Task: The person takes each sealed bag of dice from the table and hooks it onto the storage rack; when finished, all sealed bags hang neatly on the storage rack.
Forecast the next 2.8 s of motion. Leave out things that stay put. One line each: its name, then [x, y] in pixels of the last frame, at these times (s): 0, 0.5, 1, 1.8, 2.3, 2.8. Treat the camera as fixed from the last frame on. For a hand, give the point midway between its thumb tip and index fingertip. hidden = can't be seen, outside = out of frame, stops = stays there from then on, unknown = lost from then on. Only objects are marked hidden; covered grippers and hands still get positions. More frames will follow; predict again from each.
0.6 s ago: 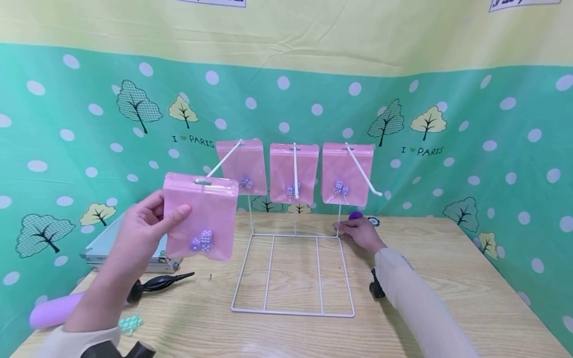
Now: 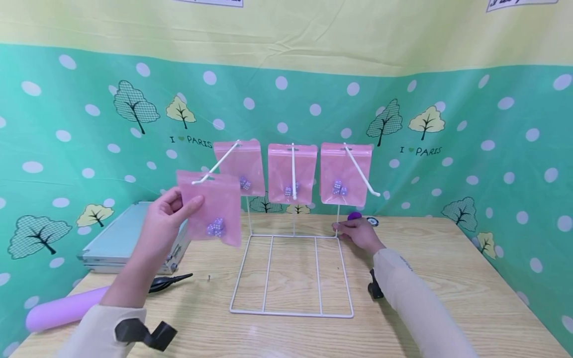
pink sealed bag of dice: [211, 208] [220, 196] [228, 187] [237, 177] [240, 172] hidden
left hand: [197, 195] [205, 186] [210, 183] [220, 171] [223, 167] unknown

